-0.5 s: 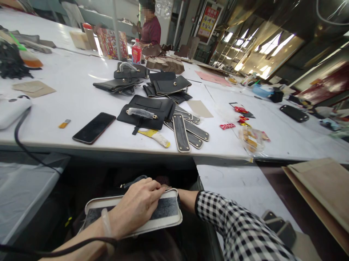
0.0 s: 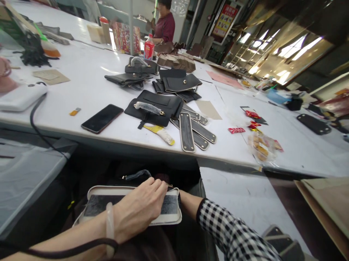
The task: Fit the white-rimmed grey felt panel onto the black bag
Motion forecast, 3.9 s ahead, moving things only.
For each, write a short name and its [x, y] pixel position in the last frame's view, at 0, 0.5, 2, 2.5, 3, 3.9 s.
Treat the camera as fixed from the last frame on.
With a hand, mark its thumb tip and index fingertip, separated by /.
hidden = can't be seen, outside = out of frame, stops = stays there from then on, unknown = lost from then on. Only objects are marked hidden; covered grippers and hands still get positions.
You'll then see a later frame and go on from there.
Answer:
white-rimmed grey felt panel: [130, 206] [137, 205] [140, 208] [138, 206] [108, 216] [131, 210]
black bag with handle: [130, 183] [143, 186] [141, 216] [139, 216] [108, 220] [135, 191]
left hand: [156, 202]/[165, 193] [136, 192]/[145, 185] [127, 181]/[127, 187] [128, 175]/[130, 177] unknown

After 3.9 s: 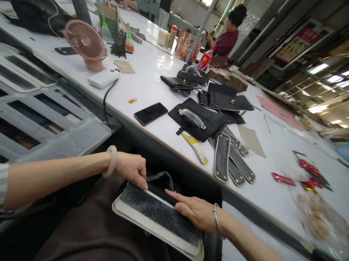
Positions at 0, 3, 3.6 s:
white-rimmed grey felt panel: [159, 216] [155, 203] [161, 211]
black bag with handle: [161, 194] [154, 186] [155, 241]
left hand: [146, 189]/[144, 191] [192, 244]/[190, 236] [171, 229]/[168, 229]
right hand: [176, 206]/[167, 191] [189, 224]/[182, 218] [162, 257]/[175, 245]

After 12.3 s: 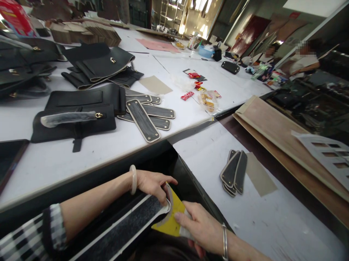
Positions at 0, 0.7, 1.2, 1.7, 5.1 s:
yellow notched scraper: [177, 219] [174, 220] [171, 220] [167, 216] hidden
left hand: [166, 212]/[178, 184] [164, 208]/[177, 181] [162, 208]/[178, 181] [160, 206]/[179, 180] unknown
right hand: [174, 212]/[177, 221] [172, 213]/[173, 221] [169, 214]/[170, 223] [163, 210]/[165, 219] unknown

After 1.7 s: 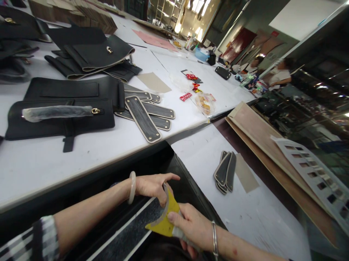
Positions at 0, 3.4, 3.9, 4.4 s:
white-rimmed grey felt panel: [127, 238] hidden outside [123, 258]
black bag with handle: [139, 252] hidden outside outside

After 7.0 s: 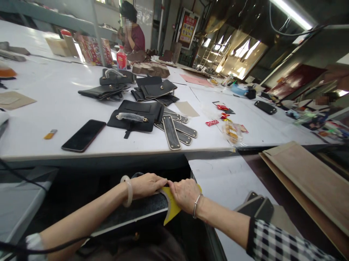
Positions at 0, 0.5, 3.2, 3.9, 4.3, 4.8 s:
white-rimmed grey felt panel: [131, 212] [135, 208] [117, 218] [114, 216] [108, 219] [110, 220]
black bag with handle: [134, 231] [137, 228] [105, 246] [103, 240] [97, 244] [98, 247]
yellow notched scraper: [174, 201] [190, 191] [146, 192] [95, 197] [99, 195] [103, 196]
left hand: [169, 182]/[171, 189] [169, 185]/[169, 187] [79, 217]/[97, 208] [77, 218]/[70, 201] [73, 219]/[84, 200] [76, 218]/[88, 202]
right hand: [169, 183]/[176, 195] [191, 180]/[182, 195] [137, 195]/[148, 187] [67, 203]/[91, 189] [70, 207]/[93, 189] [76, 204]/[99, 191]

